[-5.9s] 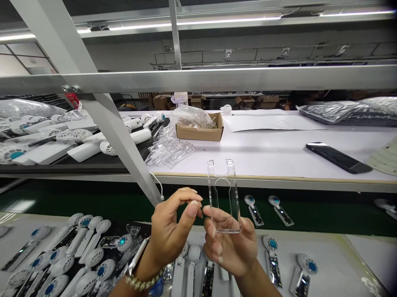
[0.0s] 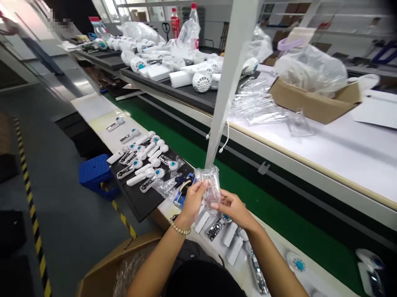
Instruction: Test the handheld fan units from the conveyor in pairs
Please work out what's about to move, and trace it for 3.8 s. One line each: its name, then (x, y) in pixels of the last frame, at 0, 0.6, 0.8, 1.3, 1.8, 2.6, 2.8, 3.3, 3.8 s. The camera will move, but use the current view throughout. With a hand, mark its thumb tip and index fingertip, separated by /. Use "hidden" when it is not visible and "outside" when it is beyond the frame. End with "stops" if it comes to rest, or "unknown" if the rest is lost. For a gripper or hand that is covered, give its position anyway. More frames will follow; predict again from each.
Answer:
clear plastic cover: (209, 188) (235, 195) (239, 195) (246, 206) (250, 217) (245, 220) (247, 220) (252, 218) (253, 222)
clear plastic bag: (208, 184) (243, 193) (249, 195) (264, 180) (323, 185) (320, 189) (316, 186) (299, 182) (287, 181)
left hand: (207, 182)/(210, 183) (215, 184)/(231, 188) (226, 187)/(240, 190) (230, 214)/(252, 220) (231, 240)/(272, 247) (226, 251)/(269, 251) (228, 249)/(269, 251) (238, 241)/(267, 247) (237, 246)/(258, 241)
right hand: (214, 201)/(209, 194) (227, 187)/(225, 184) (241, 186)/(232, 185) (263, 167)/(258, 171) (339, 175)/(349, 169) (336, 176)/(346, 171) (330, 172)/(337, 168) (297, 166)/(292, 166) (288, 170)/(286, 169)

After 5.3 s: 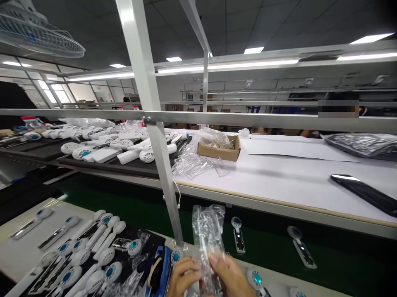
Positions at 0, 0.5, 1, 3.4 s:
clear plastic cover: (208, 252) (194, 252) hidden hidden
clear plastic bag: (208, 239) (193, 246) outside hidden
white handheld fan: (205, 264) (205, 264) (205, 264) (246, 283)
white handheld fan: hidden hidden (219, 232) (200, 220)
right hand: (212, 255)/(202, 256) (207, 260)/(195, 262) (174, 288)/outside outside/(251, 283)

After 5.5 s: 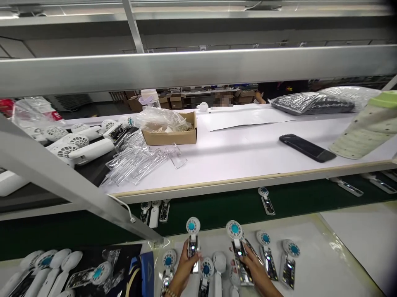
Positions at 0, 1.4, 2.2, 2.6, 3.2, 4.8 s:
white handheld fan: (239, 250) (223, 249) (221, 272) (221, 269) (220, 269) hidden
white handheld fan: (193, 242) (214, 288) hidden hidden hidden hidden
left hand: (199, 250)/(192, 238) (201, 260)/(199, 242) (207, 285)/(201, 259) (209, 287)/(202, 256) (209, 288)/(201, 256) unknown
right hand: (241, 251)/(239, 237) (226, 259)/(216, 243) (222, 273)/(216, 252) (221, 272)/(216, 247) (223, 281)/(217, 249) unknown

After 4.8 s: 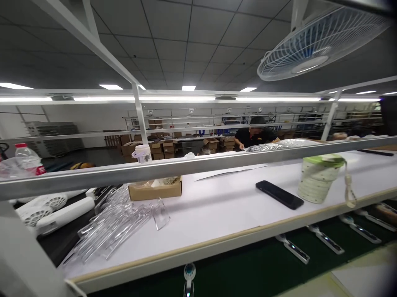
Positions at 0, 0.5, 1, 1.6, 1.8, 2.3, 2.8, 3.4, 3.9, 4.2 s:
white handheld fan: hidden hidden (180, 274) outside stops

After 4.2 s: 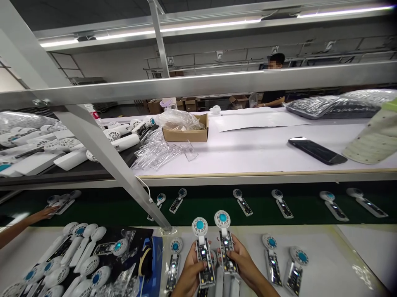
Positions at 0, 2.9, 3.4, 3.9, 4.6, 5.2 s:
white handheld fan: (203, 251) (107, 246) stops
white handheld fan: (226, 241) (141, 230) stops
white handheld fan: (173, 264) hidden hidden (199, 254) (201, 265) (201, 261)
white handheld fan: (243, 202) hidden hidden (219, 249) (217, 256) (219, 254)

